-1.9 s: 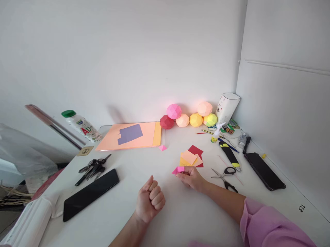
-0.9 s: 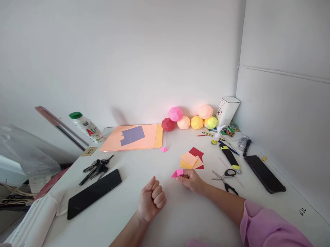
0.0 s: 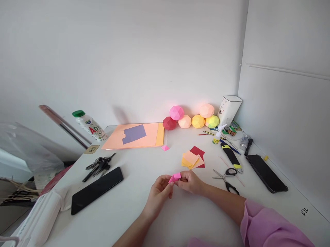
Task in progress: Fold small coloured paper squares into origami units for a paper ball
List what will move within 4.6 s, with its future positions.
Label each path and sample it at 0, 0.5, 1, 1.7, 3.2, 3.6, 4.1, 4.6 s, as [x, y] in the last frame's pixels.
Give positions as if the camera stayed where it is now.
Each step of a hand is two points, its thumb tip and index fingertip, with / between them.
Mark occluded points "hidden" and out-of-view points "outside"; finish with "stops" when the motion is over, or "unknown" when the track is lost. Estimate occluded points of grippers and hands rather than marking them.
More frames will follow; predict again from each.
left hand: [174, 182]/[173, 181] [176, 184]/[172, 191] [174, 182]/[173, 188] [171, 179]/[170, 186] [175, 183]/[175, 189] [174, 182]/[173, 191] [176, 183]/[172, 191] [178, 186]/[172, 194]
right hand: [175, 184]/[182, 185] [176, 185]/[182, 189] [176, 188]/[180, 188] [178, 184]/[173, 185] [174, 183]/[176, 185] [174, 182]/[177, 178] [175, 182]/[179, 186] [179, 189]/[179, 188]

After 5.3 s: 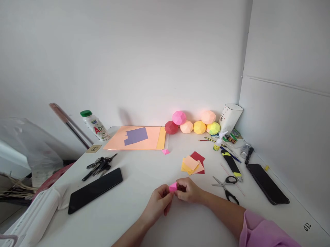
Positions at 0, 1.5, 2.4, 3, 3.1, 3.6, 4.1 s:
left hand: [176, 191]/[168, 198] [173, 191]/[166, 197] [166, 186]/[163, 196] [170, 181]/[169, 188] [170, 182]/[169, 189] [169, 181]/[167, 189] [167, 180]/[165, 190]
right hand: [177, 195]/[179, 194] [179, 189]/[176, 180] [175, 184]/[171, 184] [175, 185]/[172, 187] [175, 185]/[172, 188] [175, 185]/[174, 187] [174, 185]/[176, 188]

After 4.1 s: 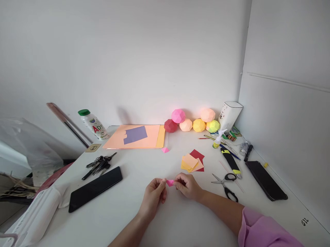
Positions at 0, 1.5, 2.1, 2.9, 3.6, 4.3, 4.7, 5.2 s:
folded pink origami unit: [170, 183] [171, 176] [165, 151] stops
left hand: [167, 177]/[164, 188] [184, 208]/[181, 184] [190, 201]/[190, 177] [191, 201]/[190, 178] unknown
right hand: [174, 183]/[176, 186] [176, 175]/[177, 179] [169, 152]/[169, 154] [169, 151]/[169, 153] [167, 154]/[169, 150] [167, 154]/[168, 152] [181, 136]/[178, 137] [191, 167]/[191, 166]

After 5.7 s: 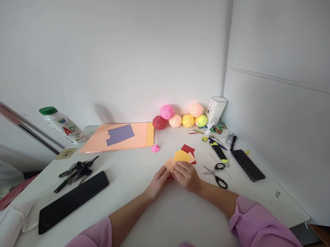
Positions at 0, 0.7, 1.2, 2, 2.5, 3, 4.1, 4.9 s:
left hand: [170, 167]/[175, 166] [167, 162]/[179, 170] [171, 168]/[174, 166] [173, 167]/[173, 171] stops

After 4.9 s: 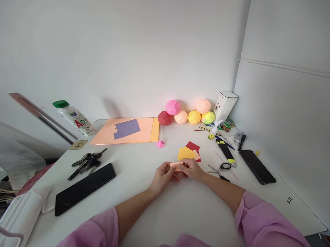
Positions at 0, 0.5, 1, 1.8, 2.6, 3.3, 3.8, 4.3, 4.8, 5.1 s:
left hand: [177, 164]/[176, 169] [177, 165]/[177, 169] [178, 165]/[178, 170] [177, 171]/[179, 169] [174, 169]/[171, 163] [177, 169]/[177, 170] [176, 172]/[173, 174] [177, 167]/[177, 165] [177, 166]/[176, 168] [176, 166]/[176, 169]
right hand: [178, 165]/[183, 170] [178, 164]/[183, 170] [178, 165]/[183, 170] [178, 173]/[179, 172] [182, 165]/[183, 164] [178, 170]/[179, 171] [180, 170]/[183, 169] [180, 169]/[183, 169] [180, 161]/[183, 171] [180, 161]/[183, 170]

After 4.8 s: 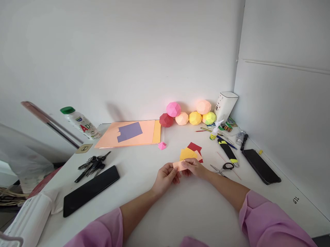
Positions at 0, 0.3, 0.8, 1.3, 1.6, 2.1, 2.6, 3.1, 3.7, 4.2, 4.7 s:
left hand: [179, 167]/[178, 169] [178, 166]/[178, 170] [176, 165]/[176, 169] [173, 162]/[175, 165] [175, 163]/[175, 164] [175, 164]/[175, 164] [176, 165]/[176, 164] [177, 166]/[177, 165] [175, 162]/[176, 165] [179, 165]/[179, 167] [180, 166]/[179, 169]
right hand: [182, 162]/[185, 172] [182, 162]/[185, 171] [181, 163]/[183, 170] [180, 163]/[179, 166] [180, 164]/[178, 164] [181, 163]/[178, 164] [181, 163]/[178, 164] [182, 164]/[178, 163] [179, 171]/[179, 172] [181, 165]/[180, 167] [180, 165]/[182, 164]

